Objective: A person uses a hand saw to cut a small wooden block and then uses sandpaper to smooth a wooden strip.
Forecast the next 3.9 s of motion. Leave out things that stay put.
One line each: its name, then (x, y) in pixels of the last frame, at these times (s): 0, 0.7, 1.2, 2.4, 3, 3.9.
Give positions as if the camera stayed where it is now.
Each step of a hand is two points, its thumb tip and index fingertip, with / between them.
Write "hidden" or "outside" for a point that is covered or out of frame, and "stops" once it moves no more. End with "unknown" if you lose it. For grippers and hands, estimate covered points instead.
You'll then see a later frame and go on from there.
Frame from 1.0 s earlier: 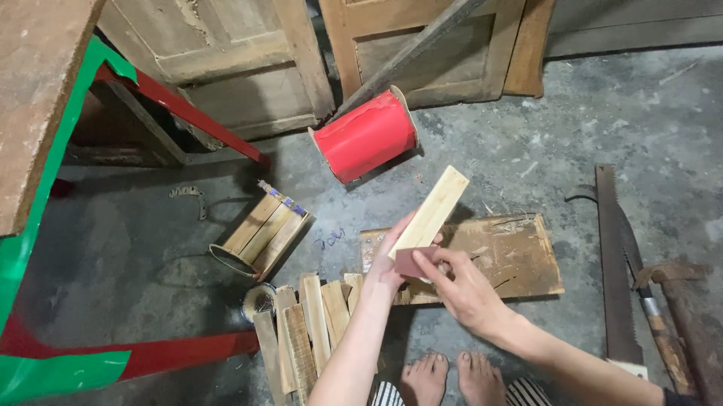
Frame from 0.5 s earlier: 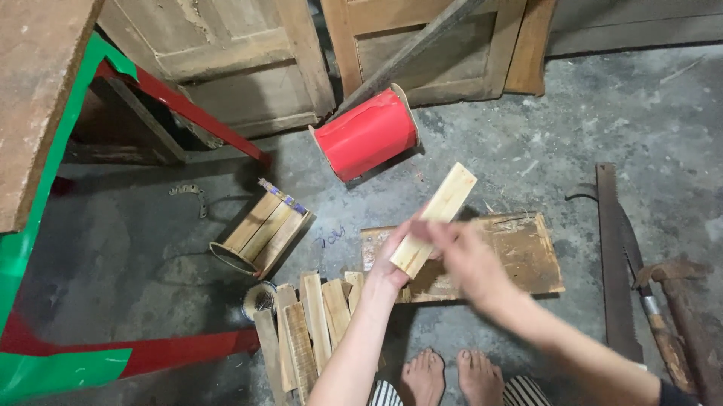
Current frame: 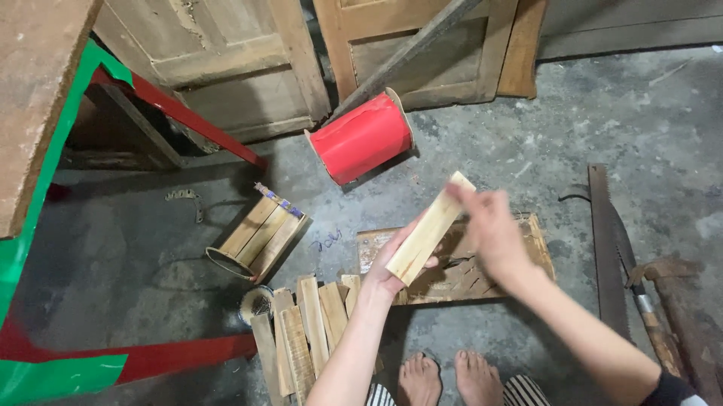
reddish-brown sandpaper piece: (455, 192) (429, 233) (432, 216) (435, 241) (461, 202) (415, 266)
left hand: (416, 222)/(434, 209) (421, 229)/(429, 214) (429, 234)/(433, 224) (430, 230)/(433, 222) (426, 228)/(433, 233) (406, 225)/(423, 225)
right hand: (465, 188)/(466, 200) (419, 232)/(421, 228) (428, 212)/(433, 210) (467, 246)/(446, 227) (448, 246)/(445, 256) (439, 272)/(416, 257)

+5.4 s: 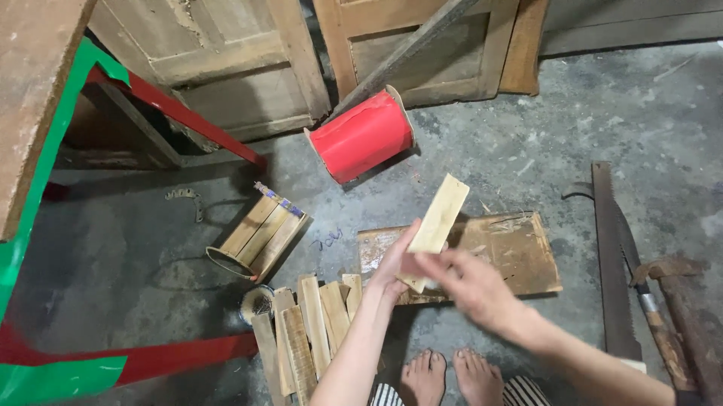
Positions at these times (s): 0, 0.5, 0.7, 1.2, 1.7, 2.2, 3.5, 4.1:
pale wooden strip: (434, 231) (432, 240) (434, 240) (438, 238) (435, 241) (432, 242) (425, 264) (308, 289)
reddish-brown sandpaper piece: (416, 264) (441, 227) (459, 213) (421, 256) (437, 238) (449, 221) (463, 239) (464, 237)
left hand: (415, 219)/(438, 233) (418, 224)/(440, 239) (420, 228)/(442, 242) (418, 227)/(440, 237) (419, 226)/(440, 240) (421, 228)/(438, 240) (420, 267)/(423, 249) (306, 291)/(301, 283)
right hand: (440, 256)/(443, 250) (460, 241)/(441, 218) (469, 229)/(450, 202) (427, 251)/(425, 257) (434, 234)/(438, 236) (449, 256)/(439, 235) (485, 270)/(474, 236) (487, 267)/(476, 235)

